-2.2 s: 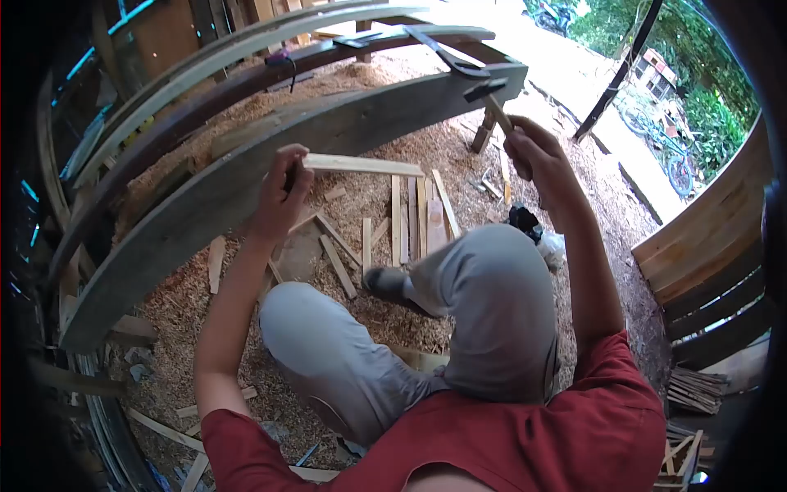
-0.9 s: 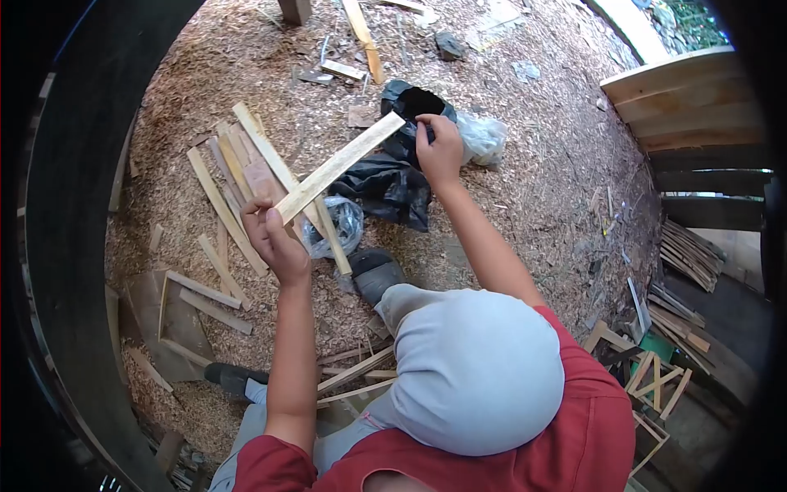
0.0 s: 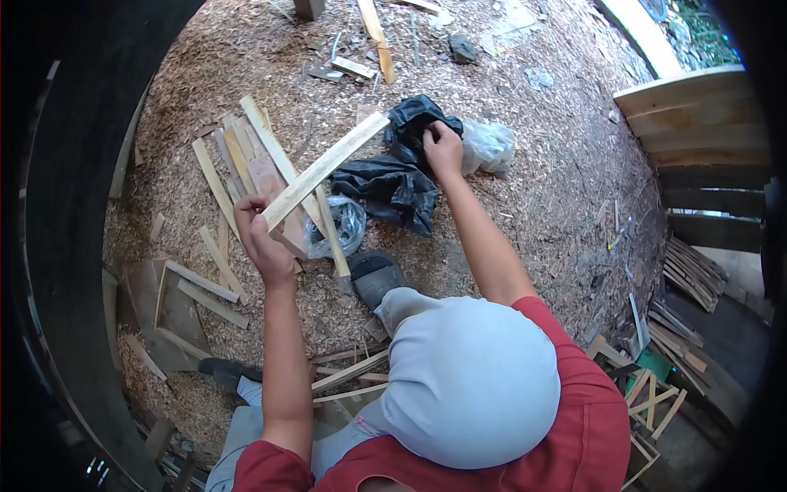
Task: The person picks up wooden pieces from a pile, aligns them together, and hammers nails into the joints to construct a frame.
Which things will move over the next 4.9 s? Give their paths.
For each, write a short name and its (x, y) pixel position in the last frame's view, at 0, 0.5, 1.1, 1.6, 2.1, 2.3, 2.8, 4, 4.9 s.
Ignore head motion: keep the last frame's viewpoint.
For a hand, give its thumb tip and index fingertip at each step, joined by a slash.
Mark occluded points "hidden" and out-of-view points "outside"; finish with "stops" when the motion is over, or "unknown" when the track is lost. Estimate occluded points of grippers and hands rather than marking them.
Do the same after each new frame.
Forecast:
joined light wooden slats: (326, 167) (201, 248) (223, 252) (235, 248) (227, 253) (229, 250) (228, 252) (233, 242) (232, 241)
wooden-handled hammer: (332, 234) (332, 234) (332, 234) hidden hidden hidden hidden hidden (319, 215)
small metal nail: hidden hidden (230, 269) (217, 291) (217, 302) (218, 300) (218, 304) hidden hidden
left hand: (259, 214)/(262, 199) (209, 310)/(199, 295) (227, 300)/(211, 289) (235, 292)/(220, 285) (230, 299)/(219, 289) (234, 304)/(221, 289) (232, 304)/(220, 293) (228, 295)/(226, 289) (224, 293)/(224, 285)
right hand: (427, 130)/(427, 129) (339, 139)/(345, 133) (240, 272)/(237, 267) (226, 293)/(221, 287) (221, 295)/(216, 292) (225, 294)/(218, 293) (224, 298)/(219, 297) (228, 298)/(216, 297) (327, 224)/(328, 201)

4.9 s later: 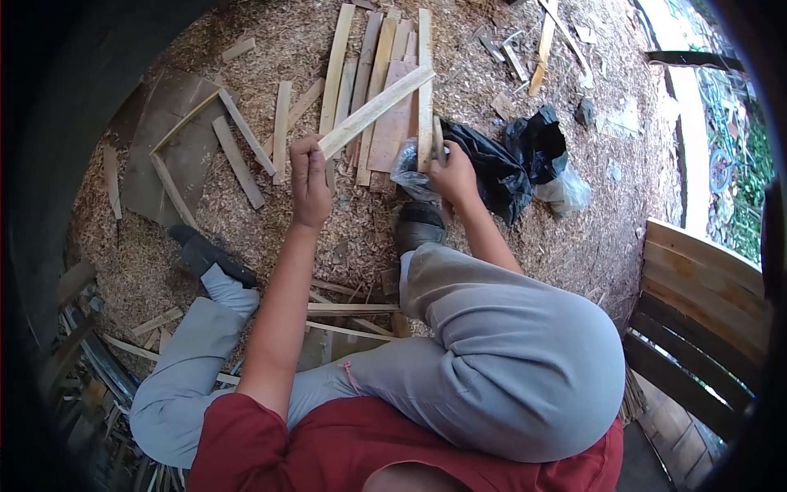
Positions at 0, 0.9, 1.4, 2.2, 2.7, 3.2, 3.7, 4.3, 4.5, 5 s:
joined light wooden slats: (373, 111) (353, 109) (351, 109) (354, 112) (355, 115) (358, 116) (360, 117) (356, 117) (360, 120) (364, 120)
wooden-handled hammer: (440, 150) (340, 146) (334, 143) (329, 150) (331, 163) (329, 159) (345, 139) (346, 144) (339, 151) (343, 169)
left hand: (316, 153)/(321, 146) (306, 154)/(311, 148) (305, 154)/(309, 145) (303, 160)/(310, 150) (305, 162)/(310, 155) (308, 166)/(313, 161) (310, 168)/(315, 161) (305, 170)/(312, 160) (307, 167)/(314, 158) (312, 169)/(318, 164)
right hand: (435, 162)/(444, 145) (384, 181)/(350, 149) (381, 181)/(343, 142) (380, 190)/(336, 154) (389, 198)/(343, 164) (389, 192)/(346, 148) (395, 190)/(354, 144) (392, 192)/(353, 149) (390, 197)/(347, 158) (400, 206)/(355, 170)

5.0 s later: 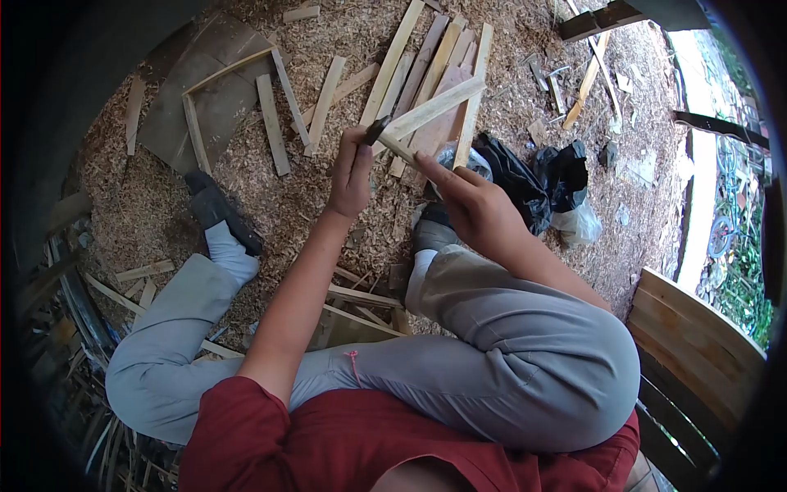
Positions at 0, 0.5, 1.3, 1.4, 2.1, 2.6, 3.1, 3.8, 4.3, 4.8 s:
joined light wooden slats: (428, 112) (426, 111) (427, 112) (426, 111) (419, 117) (358, 81) (349, 93) (312, 143) (319, 142) (248, 156)
wooden-handled hammer: (403, 151) (411, 144) (421, 139) (399, 159) (432, 136) (441, 128) (434, 115) (442, 110) (467, 93) (417, 106)
left hand: (365, 145)/(372, 142) (363, 146)/(371, 141) (363, 151)/(369, 146) (363, 147)/(370, 141) (363, 158)/(364, 133) (370, 139)/(353, 107) (378, 155)/(369, 120) (378, 154)/(377, 123) (382, 133)/(372, 104) (327, 126)/(323, 98)
right hand: (450, 200)/(421, 155) (452, 196)/(427, 152) (456, 194)/(437, 146) (447, 205)/(417, 163) (462, 186)/(449, 141) (460, 178)/(456, 139) (411, 155)/(431, 143) (401, 158)/(421, 125) (422, 123)/(445, 105) (423, 132)/(424, 141)

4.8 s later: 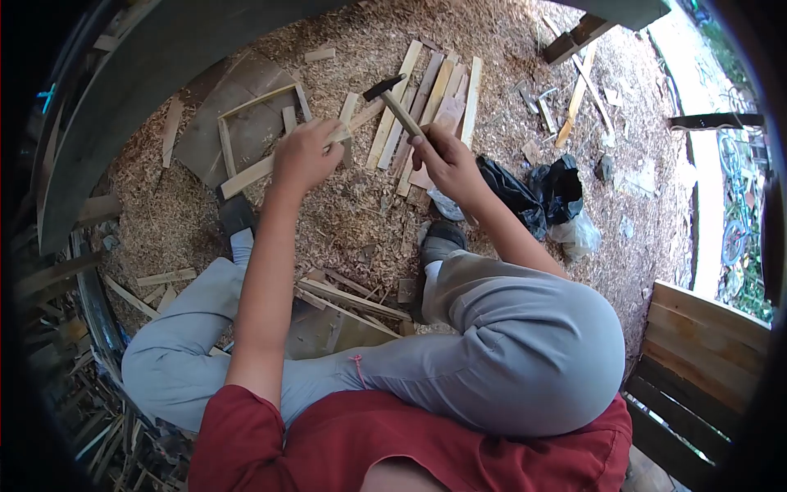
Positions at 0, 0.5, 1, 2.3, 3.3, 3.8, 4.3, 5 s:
joined light wooden slats: (277, 162) (273, 166) (259, 159) (266, 159) (270, 161) stops
wooden-handled hammer: (407, 121) (416, 140) (364, 123) (344, 106) (345, 110) (355, 102) (355, 123) (352, 116)
left hand: (340, 141)/(338, 120) (345, 150)/(336, 131) (329, 131)/(318, 119) (334, 125)/(320, 121) (337, 127)/(322, 123) (342, 129)/(326, 125) stops
right hand: (412, 140)/(415, 149) (426, 168)/(422, 177) (379, 151)/(378, 128) (372, 137)/(352, 96) (374, 145)/(350, 107) (380, 147)/(354, 109) stops

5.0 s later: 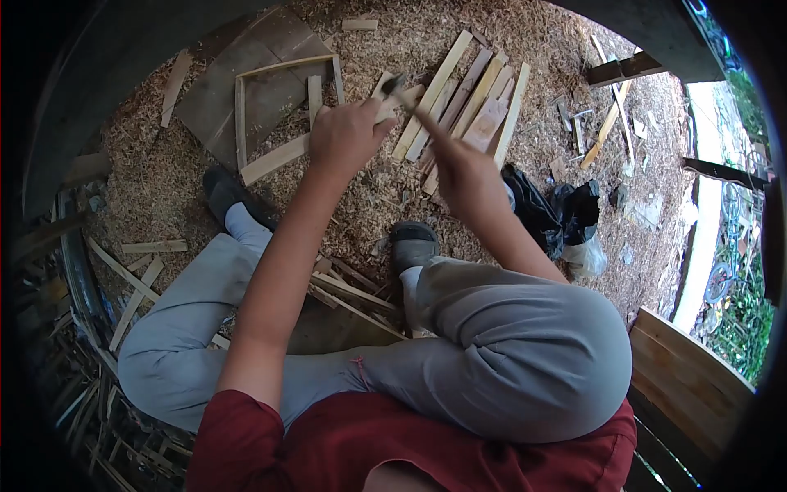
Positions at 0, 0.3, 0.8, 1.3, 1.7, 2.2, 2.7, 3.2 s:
wooden-handled hammer: (416, 112) (413, 114) (411, 123) (454, 93) (420, 120) (436, 109) (452, 93) (433, 107)
right hand: (440, 156)/(422, 107) (437, 162)/(415, 116) (441, 165)/(418, 121) (452, 151)/(445, 99) (449, 156)/(432, 110) (459, 149)/(461, 98) (459, 143)/(461, 92) (451, 163)/(430, 117)

